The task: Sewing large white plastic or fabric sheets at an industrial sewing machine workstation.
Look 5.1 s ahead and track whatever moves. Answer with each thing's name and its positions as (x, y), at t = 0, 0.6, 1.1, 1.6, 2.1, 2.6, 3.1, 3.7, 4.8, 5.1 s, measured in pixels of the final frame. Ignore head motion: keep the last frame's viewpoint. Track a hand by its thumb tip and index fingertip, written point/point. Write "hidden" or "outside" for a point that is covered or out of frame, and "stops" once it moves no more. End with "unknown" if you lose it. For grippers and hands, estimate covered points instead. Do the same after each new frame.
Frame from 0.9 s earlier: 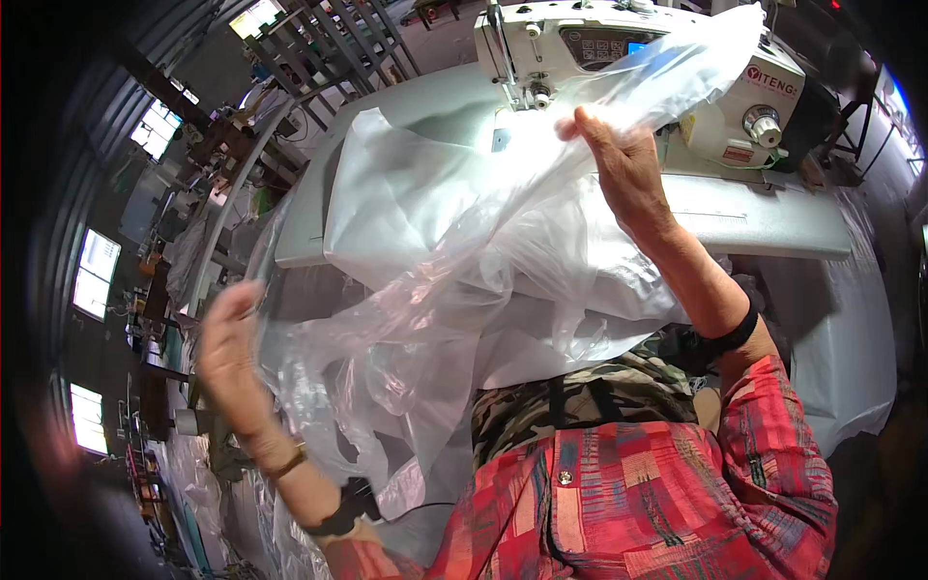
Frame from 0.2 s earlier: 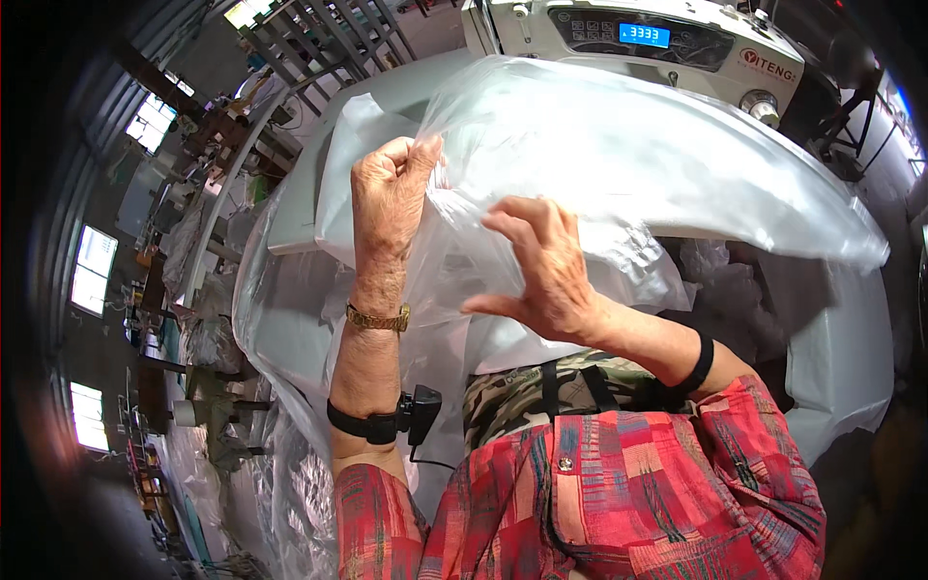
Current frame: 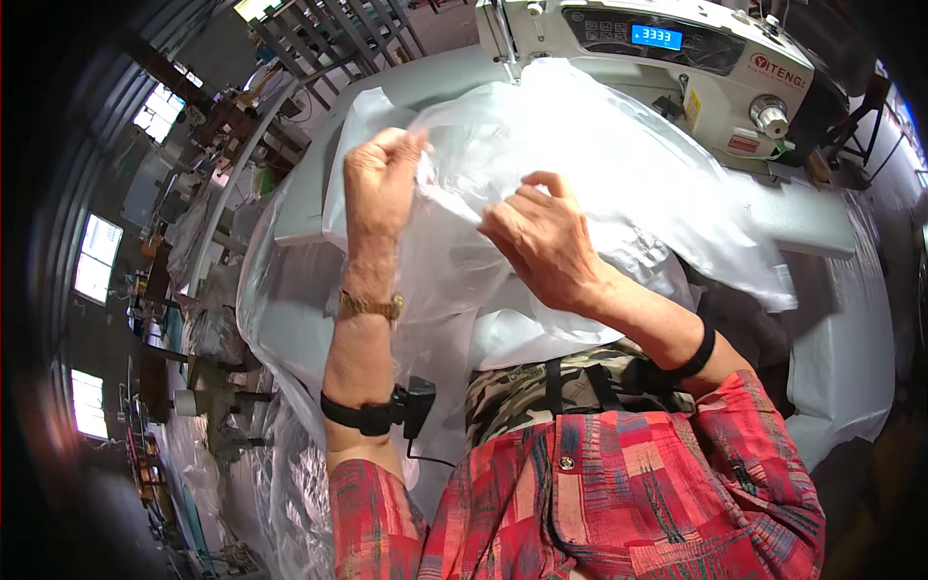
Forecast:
clear plastic sheet: (515, 196) (456, 284) (436, 284) (421, 341) (473, 281) (478, 256) (484, 267) (482, 282) (489, 286) (484, 291)
white woven sheet: (493, 246) (493, 246) (493, 246) (493, 246) (493, 246) (493, 246) (440, 193) (502, 252) (521, 280) (507, 280)
left hand: (426, 132)/(429, 154) (205, 208)/(205, 209) (191, 181)/(194, 186) (154, 230)/(166, 231) (281, 207)/(274, 201) (399, 142)/(382, 123) (409, 175)/(395, 166) (454, 174)/(448, 168) (442, 185)/(434, 184) (435, 191)/(426, 191)
right hand: (490, 236)/(489, 224) (732, 389)/(737, 386) (573, 287)/(563, 263) (681, 389)/(679, 391) (639, 202)/(643, 197) (576, 221)/(569, 199) (583, 203)/(570, 176) (621, 379)/(611, 367) (527, 246)/(517, 223) (536, 173)/(562, 117)

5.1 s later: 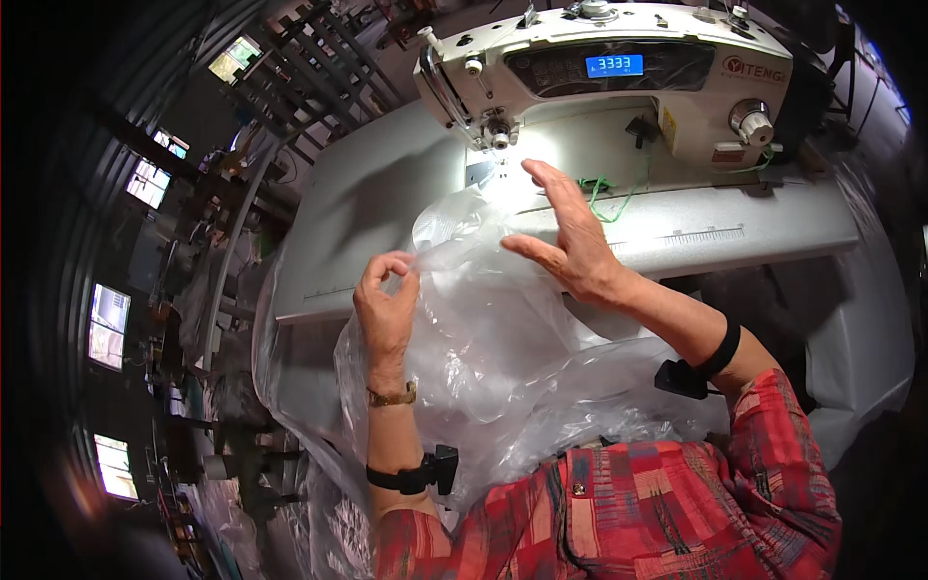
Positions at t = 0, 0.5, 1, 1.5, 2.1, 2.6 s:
left hand: (415, 270)/(406, 273) (380, 285)/(364, 258) (442, 199)/(442, 212) (459, 219)/(448, 217) (441, 194)/(436, 204) (429, 173)/(428, 195)
right hand: (510, 242)/(528, 175) (488, 202)/(488, 209) (473, 222)/(483, 175) (513, 281)/(510, 268) (488, 280)/(504, 223) (529, 274)/(531, 289)

